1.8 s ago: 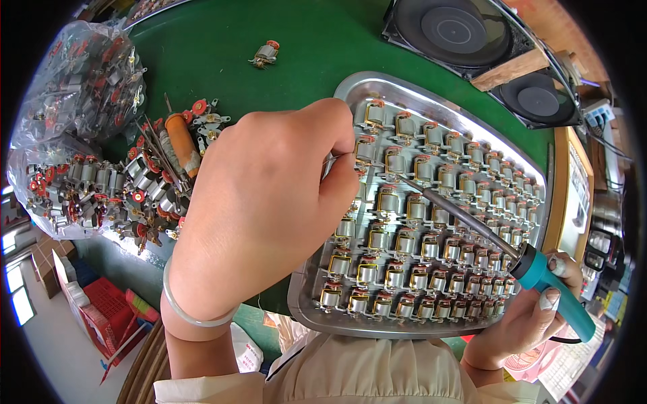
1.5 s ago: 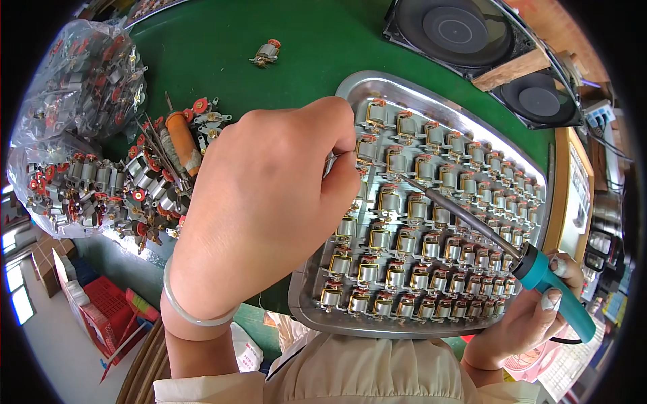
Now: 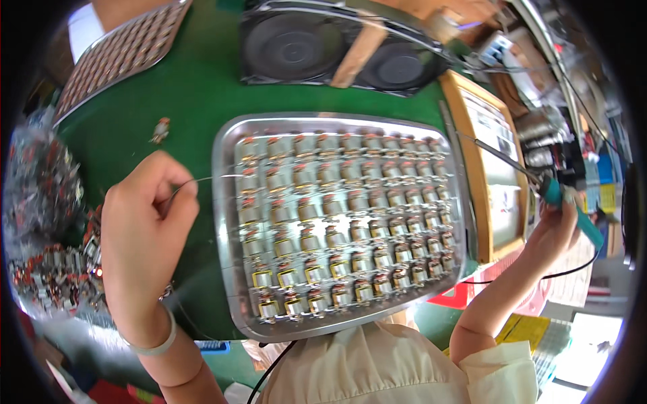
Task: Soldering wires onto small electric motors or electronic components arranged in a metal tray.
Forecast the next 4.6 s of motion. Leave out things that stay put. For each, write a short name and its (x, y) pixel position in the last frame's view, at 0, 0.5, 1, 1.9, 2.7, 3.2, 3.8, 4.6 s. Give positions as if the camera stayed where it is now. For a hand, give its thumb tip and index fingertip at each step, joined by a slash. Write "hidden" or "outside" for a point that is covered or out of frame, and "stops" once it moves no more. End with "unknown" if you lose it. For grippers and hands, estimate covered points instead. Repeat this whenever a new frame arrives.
soldering iron with teal handle: (550, 190) (517, 150) (521, 162) (513, 139) (538, 168) (458, 220) (413, 220) (406, 219)
right hand: (566, 196)/(564, 186) (531, 145)/(528, 144) (532, 149)/(529, 148) (529, 138)/(526, 139) (556, 171)/(547, 174) (499, 243)/(494, 202) (438, 249)/(448, 203) (431, 246)/(441, 201)

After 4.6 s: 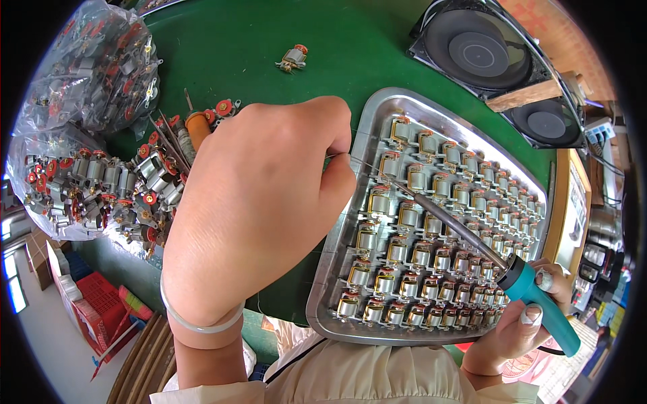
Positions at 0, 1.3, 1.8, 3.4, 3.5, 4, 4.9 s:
soldering iron with teal handle: (518, 279) hidden (520, 277) (539, 316) (532, 308) (521, 280) (520, 275)
thin silver solder wire: (353, 157) (355, 154) (350, 152) (358, 96) (352, 113) (340, 124) hidden
left hand: (324, 156)/(321, 154) (328, 155)/(325, 153) (323, 154)/(324, 150) (329, 108)/(321, 113) (330, 119)/(322, 120) (314, 134)/(309, 139) unknown

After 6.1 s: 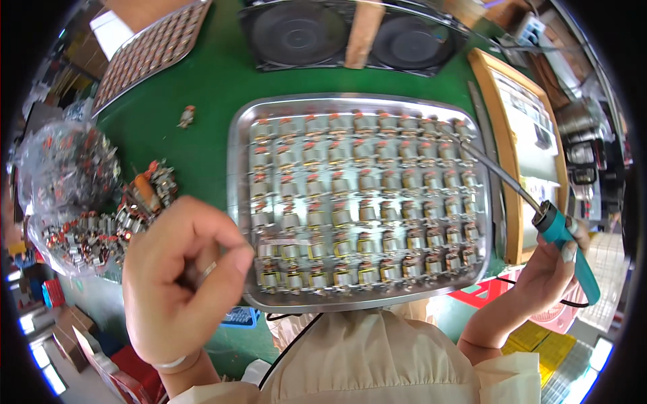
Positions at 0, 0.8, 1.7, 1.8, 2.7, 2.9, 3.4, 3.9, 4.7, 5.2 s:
soldering iron with teal handle: (550, 221) (553, 203) (545, 201) stops
thin silver solder wire: (259, 245) (443, 104) (452, 115) (452, 115) (453, 113) (453, 113) (454, 114) (455, 115) (456, 115) (446, 110)
left hand: (245, 243)/(232, 241) (433, 107)/(430, 102) (442, 113)/(442, 111) unknown
right hand: (573, 252)/(572, 223) (569, 219)/(569, 204) (564, 214)/(560, 200) stops

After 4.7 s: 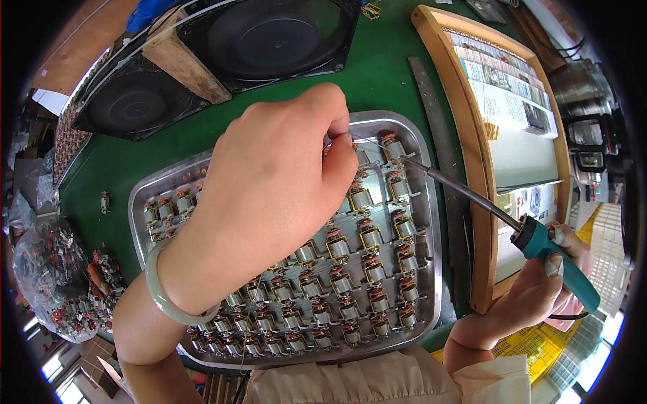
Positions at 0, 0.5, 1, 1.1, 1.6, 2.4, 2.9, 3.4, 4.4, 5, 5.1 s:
soldering iron with teal handle: (530, 236) (530, 240) (543, 263) (534, 267) (514, 251) (527, 254) (497, 259) (495, 253) (500, 275) (471, 264) (471, 263)
thin silver solder wire: (355, 137) (330, 137) (305, 137) (300, 143) (306, 151) (286, 150) (266, 165) (255, 166) (234, 169) (238, 175) (239, 176)
right hand: (557, 261)/(556, 232) (557, 263)/(557, 235) (566, 292)/(570, 256) (558, 299)/(561, 257) (543, 278)/(547, 241) (555, 288)/(557, 249) (527, 289)/(531, 245) (528, 284)/(530, 240) (533, 309)/(538, 258) (502, 302)/(512, 249) (500, 301)/(512, 249)

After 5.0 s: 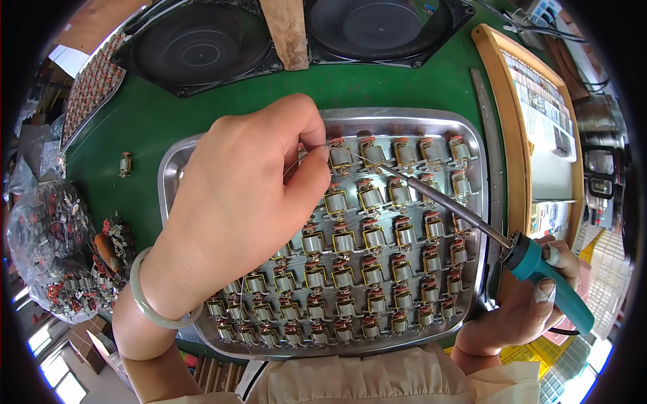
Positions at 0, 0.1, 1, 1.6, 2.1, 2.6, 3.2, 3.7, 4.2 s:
soldering iron with teal handle: (523, 257) (522, 256) (544, 270) (507, 248) (508, 252) (516, 255) (483, 256) stops
thin silver solder wire: (331, 146) (331, 147) (276, 148) (287, 151) (292, 157) (280, 156) (250, 165) (250, 165) (255, 170)
right hand: (550, 286)/(551, 247) (548, 285)/(550, 248) (565, 318)/(569, 265) (540, 284)/(540, 240) (538, 285)/(539, 241) (544, 288)/(543, 241) (517, 300)/(527, 244) (509, 296)/(522, 241) (508, 296)/(521, 241)

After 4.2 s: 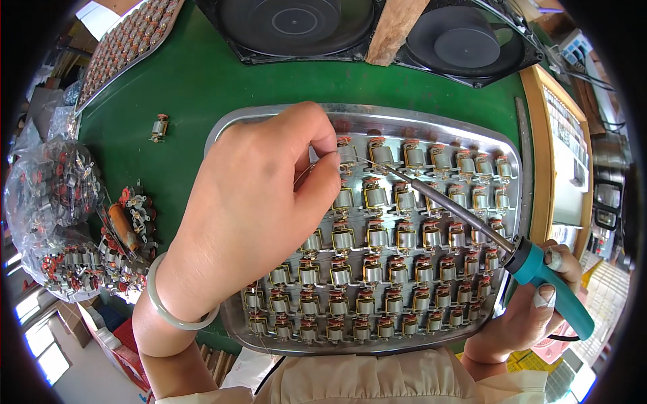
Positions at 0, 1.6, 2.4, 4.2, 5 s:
soldering iron with teal handle: (525, 261) (528, 260) (534, 266) (519, 254) (499, 241)
thin silver solder wire: (343, 155) hidden (273, 152) (239, 165) (252, 162)
right hand: (547, 293)/(552, 252) (556, 288)/(557, 249) (565, 302)/(567, 252) (554, 296)/(555, 240) (532, 286)/(537, 232)

